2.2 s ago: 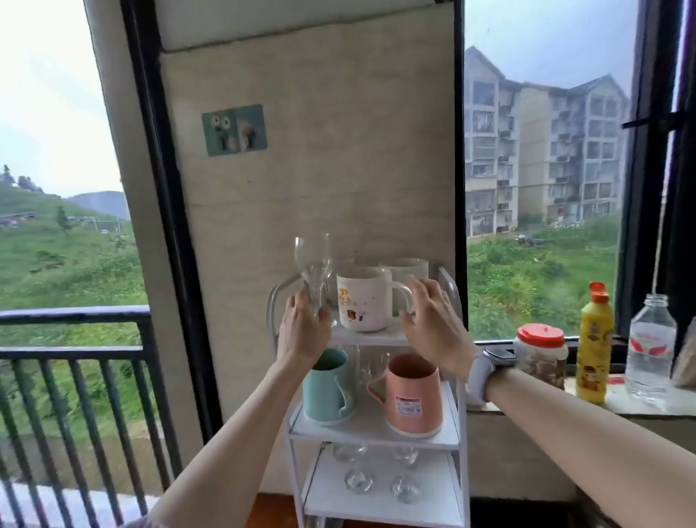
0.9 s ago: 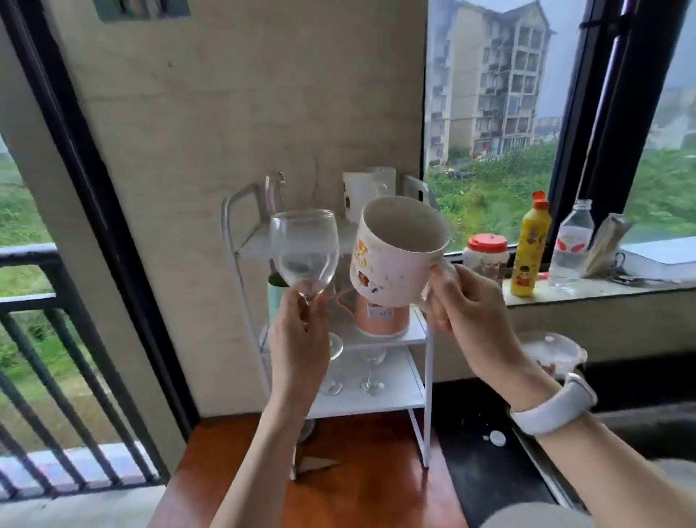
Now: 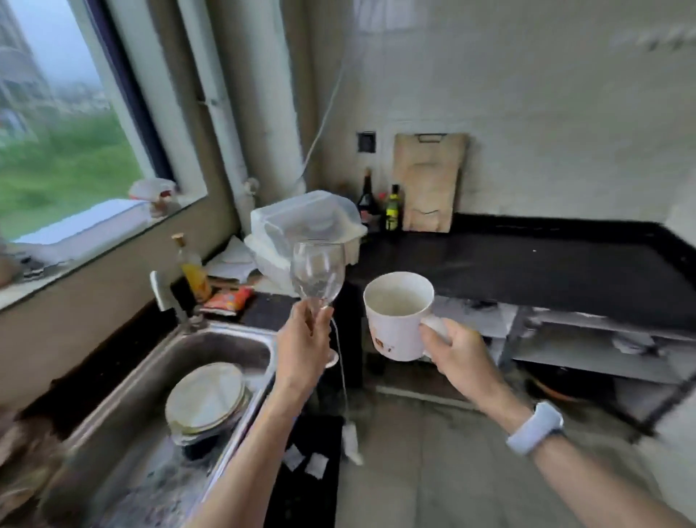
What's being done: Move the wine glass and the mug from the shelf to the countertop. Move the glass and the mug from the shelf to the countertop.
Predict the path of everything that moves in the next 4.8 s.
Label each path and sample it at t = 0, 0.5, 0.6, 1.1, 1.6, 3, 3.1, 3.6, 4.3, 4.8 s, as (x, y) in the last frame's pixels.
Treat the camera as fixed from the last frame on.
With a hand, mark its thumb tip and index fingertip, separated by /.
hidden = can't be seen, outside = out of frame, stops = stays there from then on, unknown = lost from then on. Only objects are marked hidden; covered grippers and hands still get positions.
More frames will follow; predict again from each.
tall clear wine glass: (319, 285) (470, 224) (477, 214) (508, 205) (500, 220) stops
white mug with orange print: (399, 316) (538, 249) (542, 233) (557, 212) (533, 220) (528, 222) stops
left hand: (322, 308)/(319, 318) (478, 231)/(476, 237) (486, 217)/(485, 223) (517, 204)/(516, 208) (509, 219)/(507, 221) (458, 203)/(450, 199) (434, 204)/(423, 200) (342, 336)/(320, 345) unknown
right hand: (416, 325)/(424, 348) (552, 253)/(555, 264) (556, 234)/(557, 242) (565, 212)/(565, 219) (538, 221)/(541, 227) (483, 199)/(475, 196) (458, 198)/(449, 198) (364, 290)/(346, 295) outside unknown

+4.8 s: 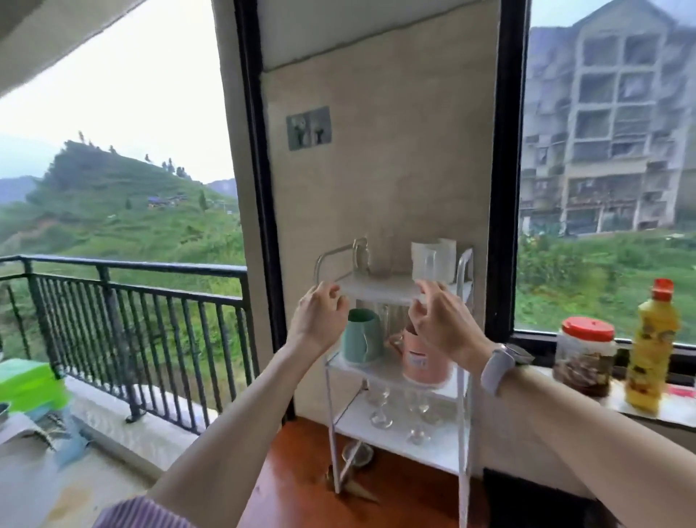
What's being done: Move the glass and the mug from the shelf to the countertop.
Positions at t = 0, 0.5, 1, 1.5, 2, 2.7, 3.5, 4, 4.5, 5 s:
textured glass mug: (373, 256) (373, 256) (375, 250) (354, 229) (554, 288) hidden hidden hidden hidden hidden
white mug with purple print: (433, 261) (433, 261) (424, 259) (407, 242) (682, 316) hidden hidden hidden hidden hidden
left hand: (343, 294)/(339, 286) (368, 261)/(351, 243) (371, 251)/(374, 254) (350, 233)/(349, 245) (544, 295)/(536, 316) unknown
right hand: (411, 300)/(416, 280) (421, 262)/(438, 256) (422, 257)/(418, 265) (408, 250)/(405, 264) outside unknown

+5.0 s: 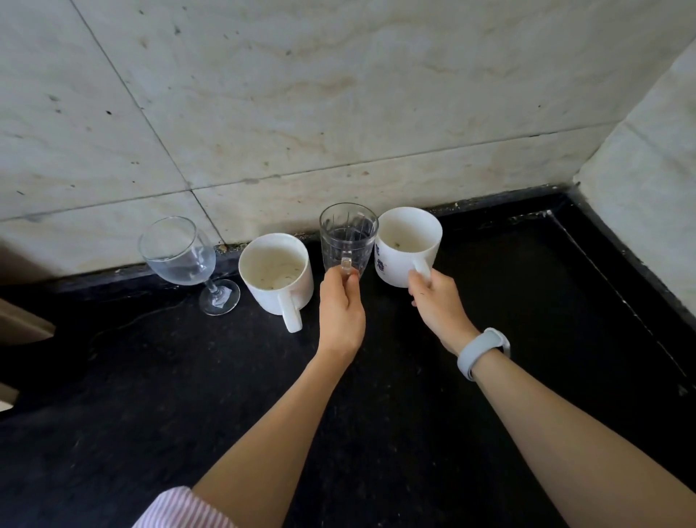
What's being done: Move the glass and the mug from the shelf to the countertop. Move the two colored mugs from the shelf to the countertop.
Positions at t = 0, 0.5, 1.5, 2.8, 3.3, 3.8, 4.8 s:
left hand: (353, 274)/(360, 274) (352, 296)/(342, 278) unknown
right hand: (410, 275)/(409, 287) (422, 290)/(429, 274) unknown

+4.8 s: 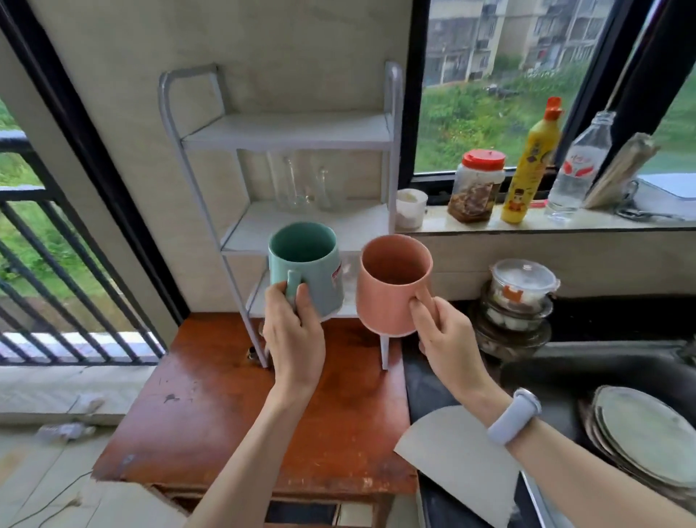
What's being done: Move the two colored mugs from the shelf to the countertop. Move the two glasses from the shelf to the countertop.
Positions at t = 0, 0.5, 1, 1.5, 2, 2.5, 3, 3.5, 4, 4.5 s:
teal mug: (306, 269) outside hidden hidden hidden hidden hidden hidden hidden hidden
pink mug: (394, 284) outside hidden hidden hidden hidden hidden hidden hidden hidden
left hand: (305, 283)/(305, 288) outside unknown
right hand: (413, 301)/(413, 326) outside unknown

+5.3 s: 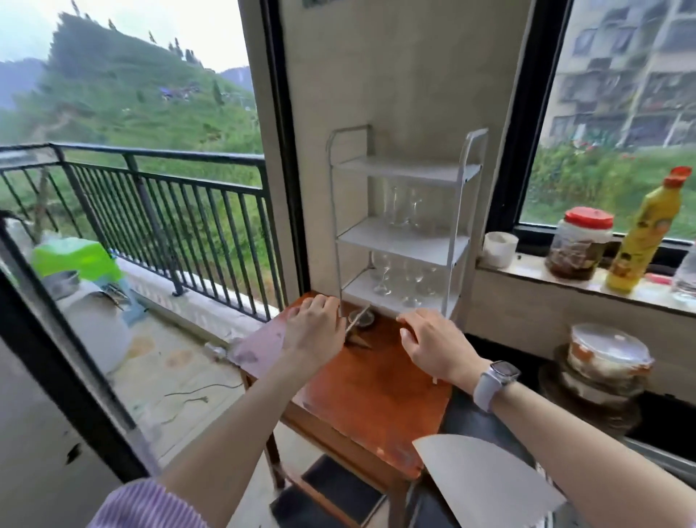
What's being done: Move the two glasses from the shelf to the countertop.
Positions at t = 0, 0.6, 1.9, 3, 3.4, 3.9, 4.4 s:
smooth tall glass mug: (396, 204) (396, 204) (369, 223) hidden hidden hidden hidden
ribbed glass mug: (425, 210) (425, 210) (408, 244) hidden hidden hidden hidden
left hand: (342, 311)/(339, 301) (383, 222)/(380, 211) (366, 232)/(349, 245) unknown
right hand: (402, 326)/(398, 313) (410, 227)/(418, 215) (405, 258)/(404, 275) unknown

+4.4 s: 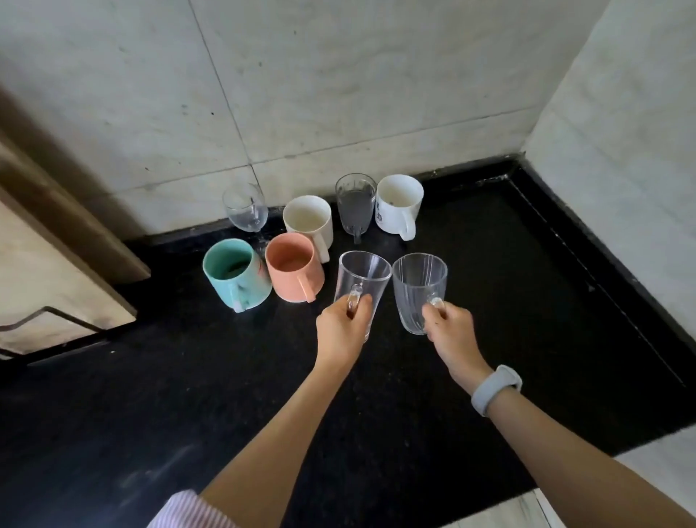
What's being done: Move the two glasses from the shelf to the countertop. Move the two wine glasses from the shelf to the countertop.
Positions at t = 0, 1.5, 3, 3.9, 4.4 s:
smooth tall glass mug: (361, 288) (351, 244) hidden hidden hidden
ribbed glass mug: (420, 292) (395, 240) hidden hidden hidden
left hand: (364, 297)/(354, 325) (346, 287)/(336, 266) unknown
right hand: (424, 310)/(431, 327) (391, 278)/(401, 257) unknown

